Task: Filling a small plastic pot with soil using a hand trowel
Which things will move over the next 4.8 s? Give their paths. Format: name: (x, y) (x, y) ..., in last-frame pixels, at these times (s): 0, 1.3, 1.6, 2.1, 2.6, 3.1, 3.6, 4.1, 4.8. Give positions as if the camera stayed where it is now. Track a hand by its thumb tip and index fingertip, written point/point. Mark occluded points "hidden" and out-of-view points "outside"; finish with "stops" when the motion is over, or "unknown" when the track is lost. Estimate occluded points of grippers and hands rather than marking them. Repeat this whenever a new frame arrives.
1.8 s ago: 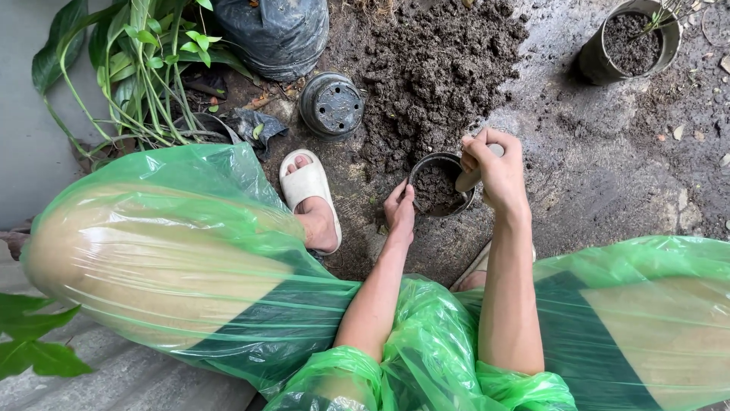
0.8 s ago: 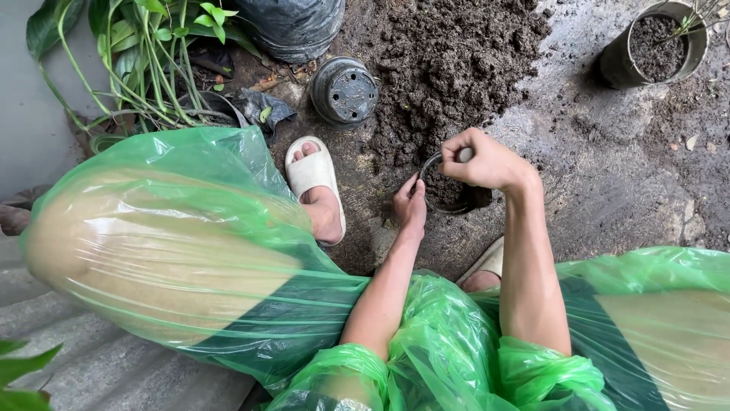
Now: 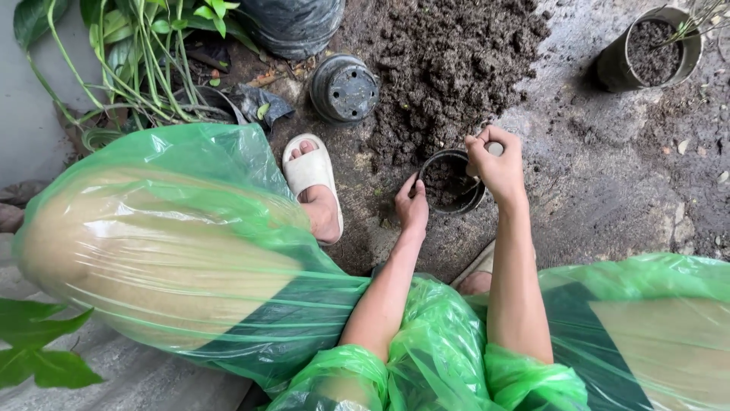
metal hand trowel: (474, 171) (526, 192) (543, 198) (569, 210) (493, 197) (506, 199) (564, 195) (521, 190) (502, 208)
right hand: (470, 139)/(474, 155) (619, 169)/(586, 184) (638, 184)/(611, 190) (673, 176)/(673, 196) (556, 203)/(555, 204) (575, 213)/(583, 222) (642, 196)/(645, 202) (613, 163)/(600, 175) (535, 228)/(534, 224)

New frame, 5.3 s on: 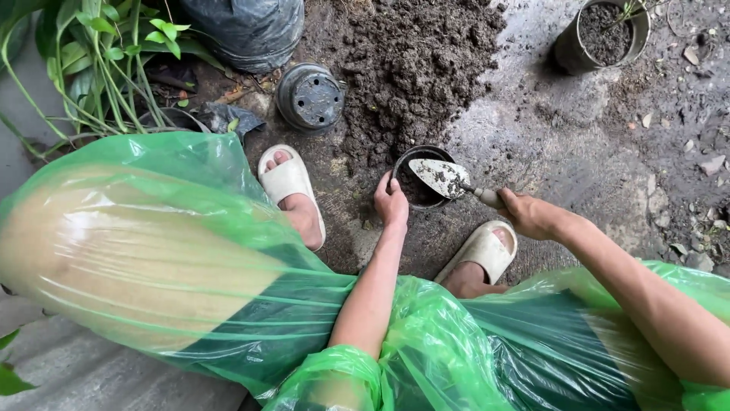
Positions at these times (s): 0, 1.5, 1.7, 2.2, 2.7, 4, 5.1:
metal hand trowel: (463, 186) (458, 194) (462, 196) (516, 194) (499, 163) (466, 180) (458, 180)
right hand: (492, 203)/(489, 197) (495, 220)/(484, 204) (498, 219)/(491, 209) (562, 206)/(559, 207) (554, 158)/(526, 145) (506, 173)/(516, 188) (491, 182)/(500, 195)

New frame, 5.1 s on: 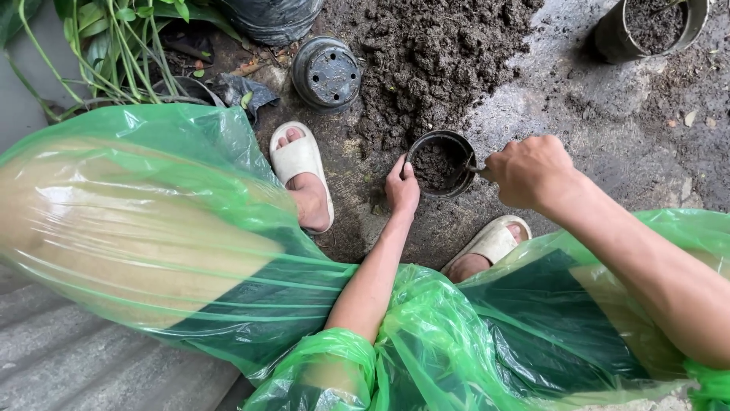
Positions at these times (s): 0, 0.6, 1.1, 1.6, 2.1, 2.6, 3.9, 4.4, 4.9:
small black plastic pot: (440, 163) (441, 164) (440, 164) (441, 163) (441, 168) (433, 125) (380, 90) (365, 98) (352, 89)
metal hand trowel: (476, 169) (470, 173) (471, 171) (472, 169) (491, 150) (547, 106) (492, 191) (462, 203) (403, 184)
left hand: (409, 165)/(409, 153) (406, 165)/(406, 154) (406, 165)/(406, 153) (407, 164)/(406, 154) (407, 169)/(404, 163) (387, 134)/(402, 149) (335, 116)/(349, 117) (321, 123)/(326, 120) (309, 119)/(312, 115)
right hand: (511, 173)/(520, 187) (508, 186)/(512, 197) (507, 183)/(516, 195) (505, 175)/(513, 189) (532, 151)/(553, 177) (563, 136)/(570, 145) (525, 211)/(533, 211) (502, 221)/(506, 218) (424, 212)/(433, 206)

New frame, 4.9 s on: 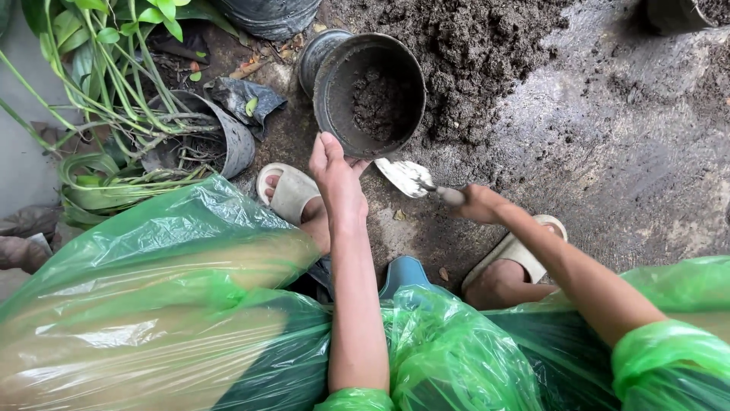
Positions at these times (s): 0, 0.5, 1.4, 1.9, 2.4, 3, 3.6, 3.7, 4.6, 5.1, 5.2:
small black plastic pot: (370, 96) (362, 96) (371, 88) (389, 87) (382, 97) (403, 91) (402, 109) (405, 109) (445, 183) stops
metal hand trowel: (424, 185) (403, 180) (384, 191) (428, 187) (435, 162) (446, 169) (459, 162) (467, 159) (491, 192) (487, 201) (492, 199)
left hand: (324, 135)/(326, 126) (318, 134)/(319, 125) (328, 126)/(330, 116) (342, 122)/(344, 108) (337, 132)/(339, 119) (355, 124)/(355, 111) (360, 131)/(354, 125) (364, 137)/(357, 129) (415, 198)/(410, 191) (431, 212)/(421, 204) (427, 208)/(418, 200)
right hand: (449, 216)/(457, 207) (412, 212)/(418, 209) (389, 214)/(397, 226) (422, 213)/(432, 220) (425, 187)/(435, 197) (441, 193)/(453, 200) (455, 191)/(468, 193) (464, 193)/(476, 192) (516, 225)/(520, 215) (489, 183)/(485, 197) (501, 178)/(489, 195)

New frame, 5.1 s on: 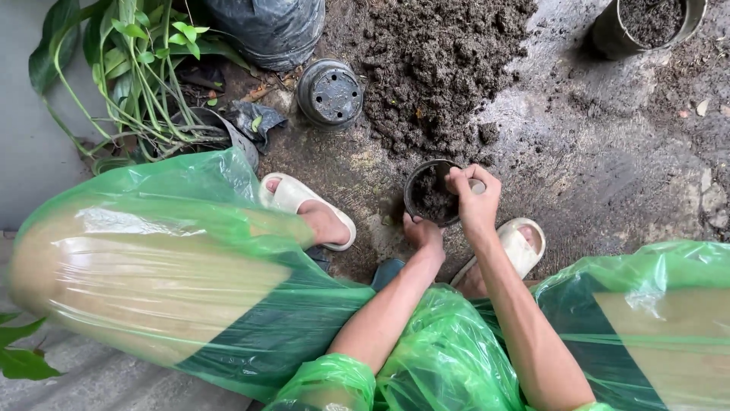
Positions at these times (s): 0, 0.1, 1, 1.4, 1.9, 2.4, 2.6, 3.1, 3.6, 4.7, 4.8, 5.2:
metal hand trowel: (454, 185) (458, 184) (446, 185) (445, 185) (442, 190) (439, 193) (444, 185) (440, 189) (444, 191) (446, 184) stops
right hand: (454, 169)/(452, 181) (465, 165)/(455, 180) (458, 165)/(450, 183) (462, 164)/(455, 181) (453, 167)/(448, 185) (449, 169)/(446, 190) (453, 167)/(450, 187) (445, 168)/(441, 187) (432, 185)/(437, 201) (437, 175)/(442, 192) stops

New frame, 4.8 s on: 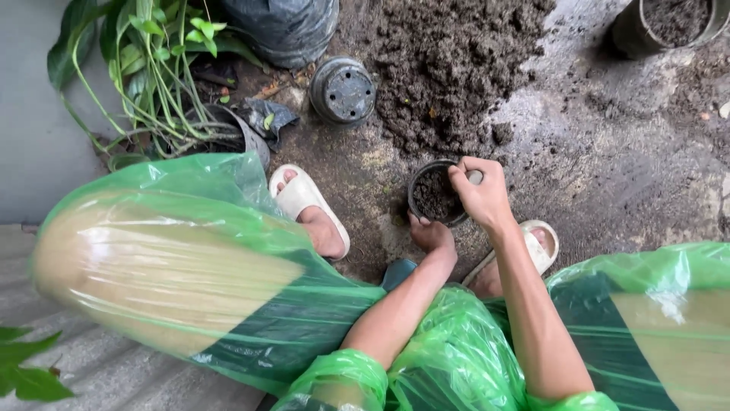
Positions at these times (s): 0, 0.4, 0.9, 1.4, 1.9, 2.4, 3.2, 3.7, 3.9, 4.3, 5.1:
small black plastic pot: (440, 194) (442, 193) (439, 187) (442, 179) stops
metal hand trowel: (465, 183) (463, 178) (461, 176) (459, 174) (460, 177) (460, 177) (470, 172) (471, 177) (477, 171) (462, 176) (474, 174)
left hand: (427, 212)/(413, 205) (426, 215)/(415, 208) (406, 194)/(404, 185) (416, 199)/(410, 189) stops
right hand: (453, 174)/(459, 191) (456, 172)/(461, 189) (463, 165)/(466, 187) (468, 157)/(466, 178) (471, 154)/(470, 177) (464, 160)/(461, 180) (457, 160)/(457, 179) (505, 154)/(490, 170) (515, 149)/(500, 169) (487, 149)/(477, 167) (485, 147)/(479, 164)

